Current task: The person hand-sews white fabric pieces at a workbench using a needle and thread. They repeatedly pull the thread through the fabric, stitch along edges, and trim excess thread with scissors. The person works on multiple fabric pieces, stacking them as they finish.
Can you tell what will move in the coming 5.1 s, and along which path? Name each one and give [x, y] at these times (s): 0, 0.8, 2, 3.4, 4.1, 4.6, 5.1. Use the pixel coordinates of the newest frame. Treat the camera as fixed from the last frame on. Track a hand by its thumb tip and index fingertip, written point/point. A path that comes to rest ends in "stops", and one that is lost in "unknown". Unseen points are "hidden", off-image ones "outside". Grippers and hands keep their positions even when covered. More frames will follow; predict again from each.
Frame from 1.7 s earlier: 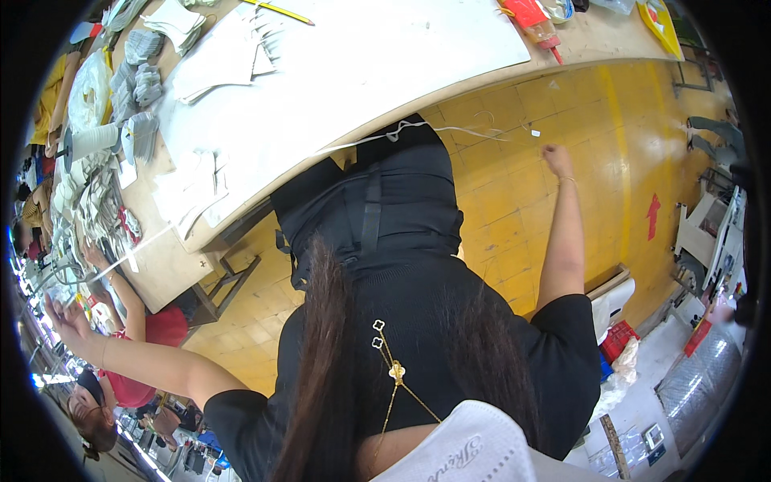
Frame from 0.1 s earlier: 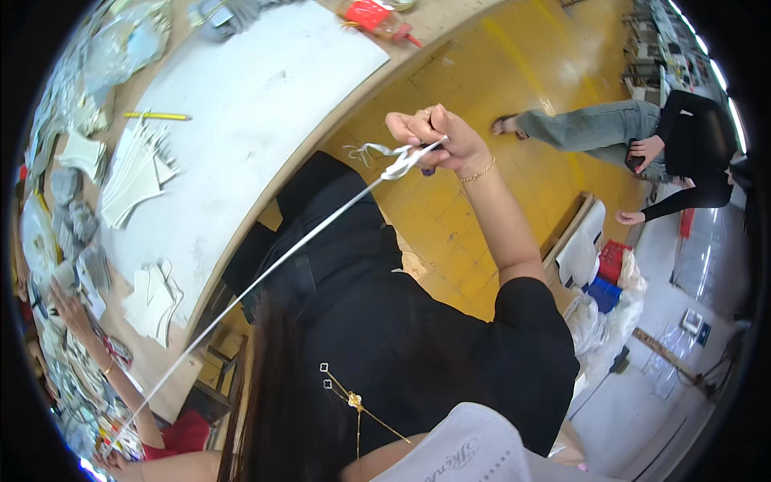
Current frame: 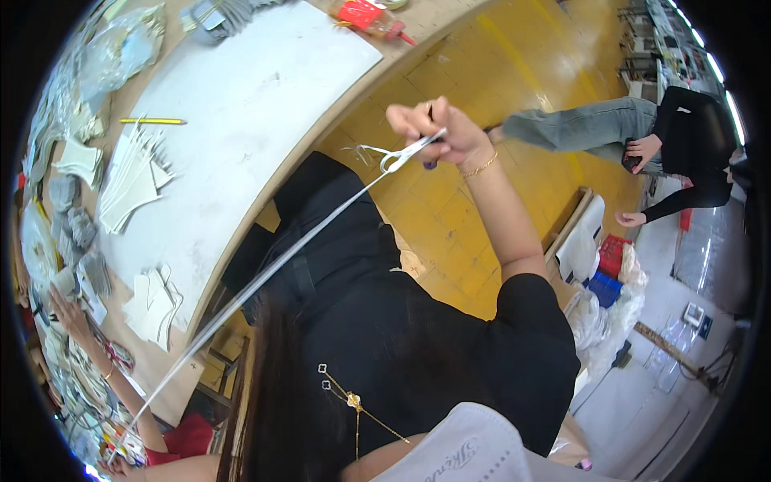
long narrow white tape strip: [272, 268] [264, 259] [287, 246] [210, 308] [219, 309] [220, 303] [234, 327]
right hand: [431, 89]/[443, 133] [438, 119]/[449, 106] [476, 96]/[473, 102] [324, 180]/[322, 174] [359, 159]/[355, 157] [369, 175]/[371, 179] [360, 173]/[361, 171]

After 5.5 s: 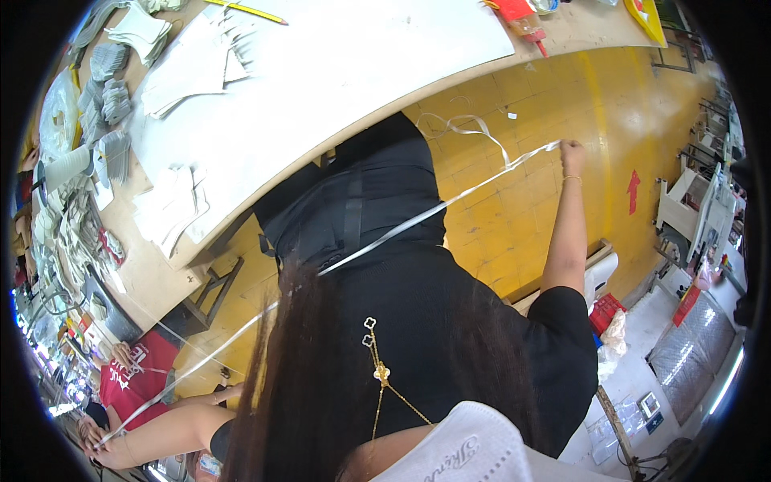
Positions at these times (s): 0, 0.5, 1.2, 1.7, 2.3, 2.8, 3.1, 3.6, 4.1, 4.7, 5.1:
long narrow white tape strip: [331, 268] [375, 234] [155, 388] [259, 232] [273, 147] [273, 149] [266, 154] [255, 163] [246, 170] [237, 154] [234, 146]
small dark thread snips: hidden hidden hidden hidden hidden [267, 105] [255, 103] [236, 102] [220, 101] hidden hidden
white fabric piece: [172, 207] [172, 207] [172, 207] [172, 207] [172, 207] [172, 207] [194, 193] [190, 208] [243, 240] [281, 143] [272, 154]
right hand: [562, 138]/[562, 146] [647, 200]/[651, 203] [388, 167]/[365, 134] [555, 92]/[548, 105] [307, 151]/[290, 142] [238, 126]/[235, 125] [177, 191]/[177, 187] [181, 191]/[187, 180] [189, 112]/[193, 112] [335, 76]/[325, 70] [253, 135]/[248, 132]

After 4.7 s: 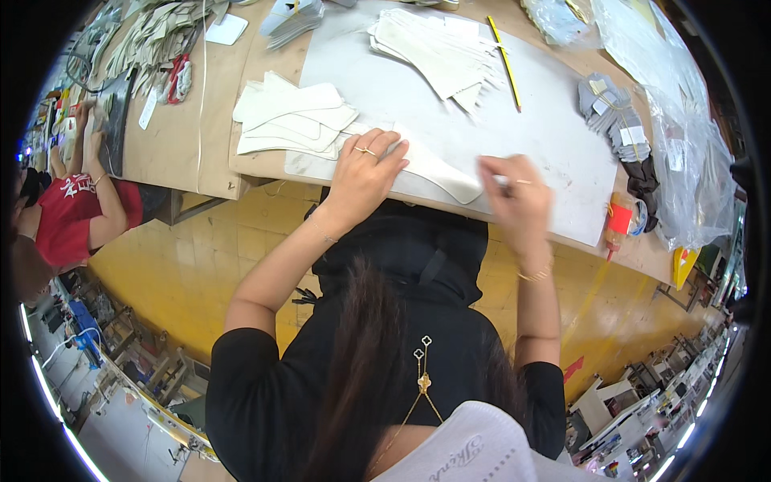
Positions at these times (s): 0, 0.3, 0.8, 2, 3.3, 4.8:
long narrow white tape strip: [409, 147] [404, 135] [397, 120] [421, 143] [462, 178] [481, 178]
white fabric piece: [424, 164] [405, 161] [404, 158] [414, 155] [430, 166] [450, 186]
left hand: [404, 166]/[405, 144] [402, 162]/[400, 139] [403, 164]/[400, 139] [403, 161]/[409, 131] [407, 178]/[436, 159] [453, 189]/[472, 172]
right hand: [524, 181]/[527, 175] [418, 141]/[419, 136] [418, 143]/[414, 133] [449, 172]/[435, 149] [492, 204]/[478, 185] [487, 192]/[490, 182]

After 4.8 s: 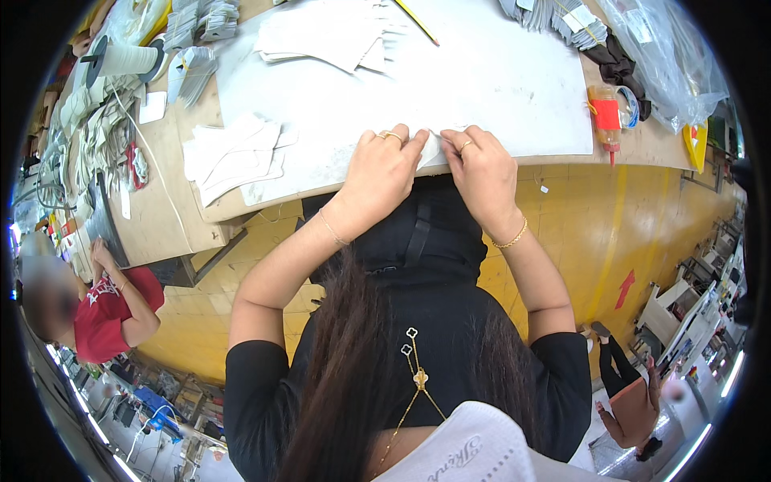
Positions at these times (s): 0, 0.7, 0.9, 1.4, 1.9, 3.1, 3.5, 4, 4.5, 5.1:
long narrow white tape strip: [436, 135] [435, 145] [425, 144] [396, 107] [397, 116] [382, 117] [402, 139] [411, 145] [430, 163] [434, 163]
small dark thread snips: hidden hidden hidden [424, 117] [424, 130] hidden hidden hidden hidden [447, 178]
white fabric piece: [404, 157] [391, 178] [392, 179] [413, 162] [411, 163] [386, 147] [387, 146] [390, 147] [393, 147] [396, 159]
left hand: [413, 157]/[425, 133] [424, 137]/[419, 124] [414, 123]/[411, 112] [393, 151]/[390, 125] [387, 145]/[390, 126] [365, 134]/[375, 100] [368, 141]/[379, 110] [373, 154]/[397, 130] [392, 155]/[398, 132] [391, 154]/[391, 140]
right hand: [448, 146]/[447, 134] [448, 172]/[438, 150] [447, 169]/[433, 147] [411, 116]/[404, 99] [411, 128]/[414, 124] [397, 128]/[386, 113] [431, 169]/[416, 149] [443, 170]/[423, 147] [453, 185]/[443, 163] [443, 184]/[446, 155]

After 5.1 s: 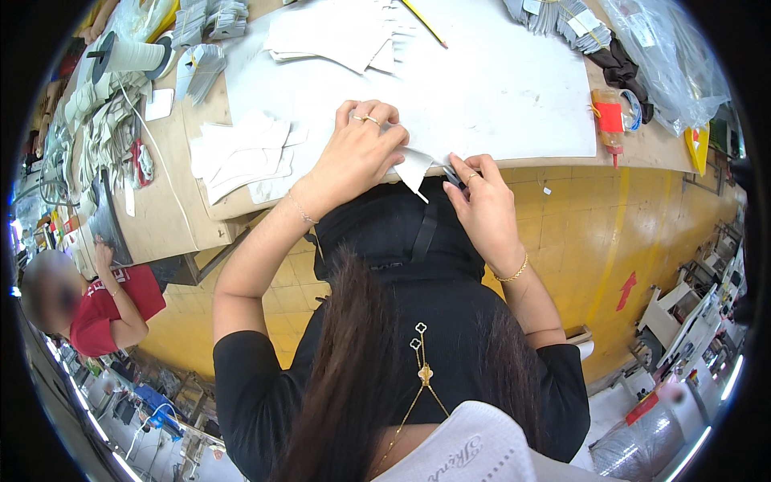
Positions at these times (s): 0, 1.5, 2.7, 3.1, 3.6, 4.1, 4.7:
long narrow white tape strip: [441, 164] [450, 149] [460, 142] [438, 111] [380, 127] [496, 162] [613, 215]
small dark thread snips: [454, 178] [461, 123] [485, 84] [461, 53] [424, 114] [583, 130] [647, 212]
white fabric piece: [405, 159] [399, 131] [354, 51] [332, 36] stops
white fabric piece: [237, 141] [237, 141] [237, 141] [237, 141] [237, 141] [248, 133] [432, 153]
left hand: [399, 154]/[399, 140] [395, 120]/[395, 114] [355, 46]/[350, 31] [441, 114]/[438, 105] [346, 119]/[340, 106] [225, 149]/[211, 154] [392, 152]/[380, 142]
right hand: [450, 185]/[453, 156] [448, 121]/[447, 97] [462, 80]/[468, 54] [422, 51]/outside [379, 122]/[384, 114] [626, 123]/[618, 117] [678, 211]/[681, 215]

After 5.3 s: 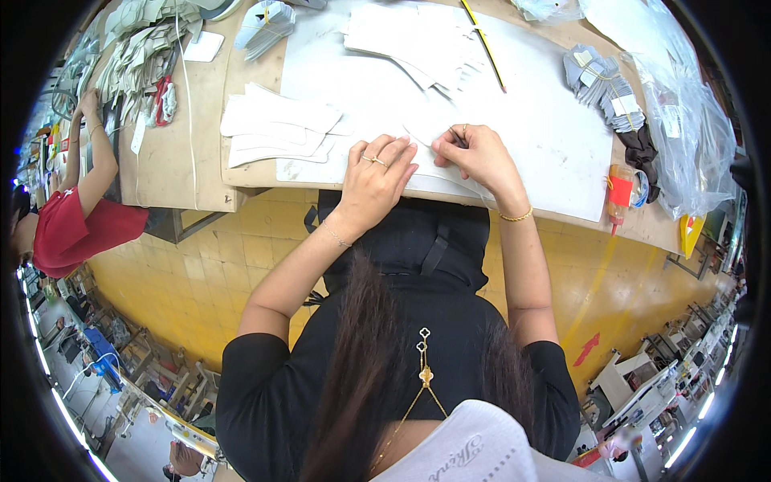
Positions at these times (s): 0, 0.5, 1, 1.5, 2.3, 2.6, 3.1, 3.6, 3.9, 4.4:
long narrow white tape strip: [422, 142] [425, 146] [466, 176] [479, 175] [486, 168] [485, 161] [489, 143] stops
small dark thread snips: [458, 141] [458, 144] [520, 197] [520, 188] [509, 179] [506, 167] [513, 168] [517, 176] stops
white fabric piece: [428, 166] [428, 166] [437, 172] [439, 173] [446, 165] [446, 168] [455, 185] stops
left hand: [409, 167]/[413, 146] [408, 168]/[414, 148] [404, 172]/[424, 144] [425, 184]/[444, 162] [423, 179]/[431, 150] [451, 191]/[473, 172] [453, 167]/[464, 158] [451, 169]/[465, 158] [451, 170]/[466, 158] [455, 162]/[472, 136]
right hand: [434, 143]/[440, 153] [436, 146]/[443, 157] [496, 187]/[505, 201] [497, 179]/[507, 189] [495, 172]/[508, 179] [491, 159]/[503, 161] [503, 160]/[498, 147] [522, 169]/[503, 147] stops

